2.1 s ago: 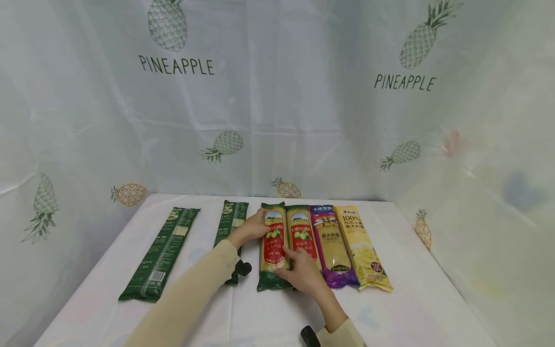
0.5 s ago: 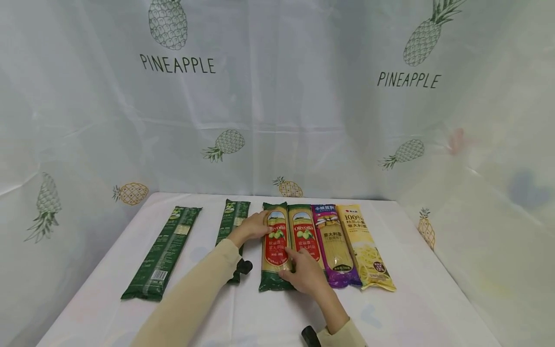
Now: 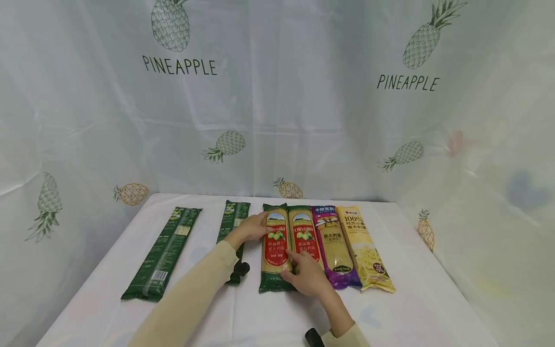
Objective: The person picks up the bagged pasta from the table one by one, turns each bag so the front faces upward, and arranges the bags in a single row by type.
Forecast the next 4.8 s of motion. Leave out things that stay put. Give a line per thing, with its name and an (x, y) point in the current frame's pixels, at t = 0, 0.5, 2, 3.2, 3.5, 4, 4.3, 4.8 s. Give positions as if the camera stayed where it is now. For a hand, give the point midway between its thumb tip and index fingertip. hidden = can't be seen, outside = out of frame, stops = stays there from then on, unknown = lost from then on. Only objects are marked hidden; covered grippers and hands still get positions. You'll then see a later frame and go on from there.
green Olivoila spaghetti bag: (230, 229) (230, 229) (229, 241) (242, 237) (252, 235) (259, 234) stops
left hand: (270, 222) (266, 222) (226, 215) (239, 205) (248, 199) (254, 197) (255, 198) (261, 199)
right hand: (283, 266) (283, 266) (229, 257) (244, 255) (259, 249) (266, 249) stops

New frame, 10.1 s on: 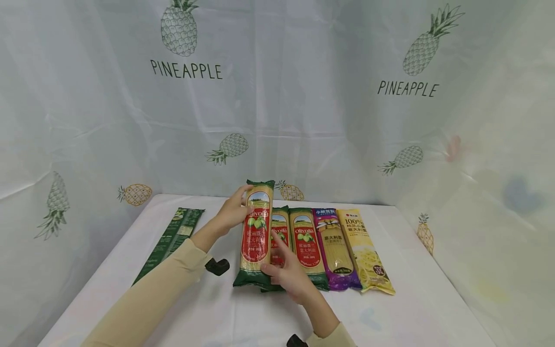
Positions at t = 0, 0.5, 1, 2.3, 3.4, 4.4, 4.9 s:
green Olivoila spaghetti bag: (257, 234) (257, 235) (253, 236) (246, 243) stops
left hand: (254, 196) (252, 199) (246, 201) (238, 211) (240, 219) stops
right hand: (267, 248) (266, 249) (263, 248) (253, 254) (251, 258) (252, 266) (253, 266)

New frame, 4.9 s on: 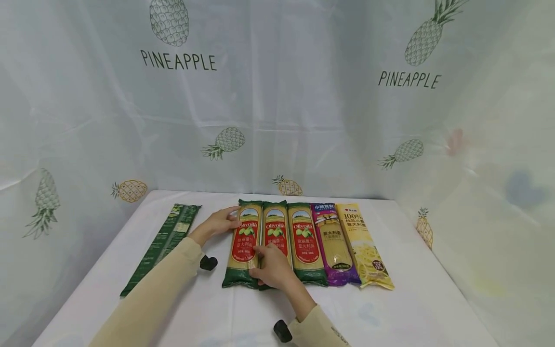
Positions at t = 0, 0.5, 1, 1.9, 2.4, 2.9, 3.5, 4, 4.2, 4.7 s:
green Olivoila spaghetti bag: (165, 244) (165, 244) (165, 244) (165, 244) (165, 244) (165, 244) (170, 256) (190, 248) (206, 246) (248, 242)
left hand: (240, 216) (240, 217) (237, 215) (190, 204) (168, 212) (169, 220) (175, 221) (188, 210) (203, 202) (243, 191)
right hand: (250, 263) (250, 263) (250, 263) (206, 260) (180, 262) (165, 269) (171, 267) (196, 257) (214, 257) (258, 251)

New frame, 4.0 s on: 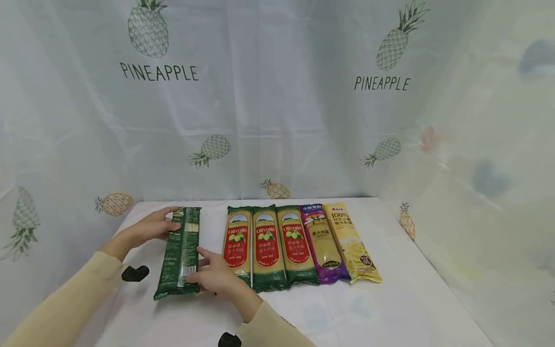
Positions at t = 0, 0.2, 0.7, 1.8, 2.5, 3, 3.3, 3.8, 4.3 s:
green Olivoila spaghetti bag: (181, 250) (199, 245) (239, 237) (256, 237) (253, 239) (250, 241) (249, 240) (254, 236) (254, 236)
left hand: (176, 218) (192, 209) (232, 196) (251, 200) (262, 206) (256, 205) (253, 205) (252, 202) (256, 202)
right hand: (186, 265) (205, 262) (249, 253) (262, 251) (257, 252) (254, 253) (251, 252) (255, 245) (254, 248)

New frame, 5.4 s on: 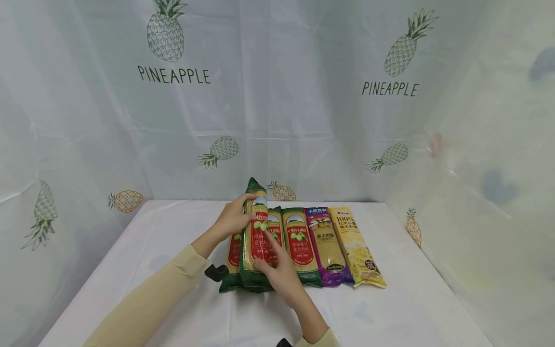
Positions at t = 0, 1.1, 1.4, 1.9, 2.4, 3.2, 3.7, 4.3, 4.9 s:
green Olivoila spaghetti bag: (256, 235) (257, 237) (257, 237) (255, 239) (254, 238) (248, 237) (237, 240) (220, 242) (213, 245)
left hand: (256, 205) (256, 206) (256, 205) (253, 206) (250, 202) (242, 206) (229, 209) (212, 212) (205, 219)
right hand: (259, 247) (264, 248) (263, 248) (263, 247) (265, 249) (257, 250) (243, 254) (225, 257) (214, 261)

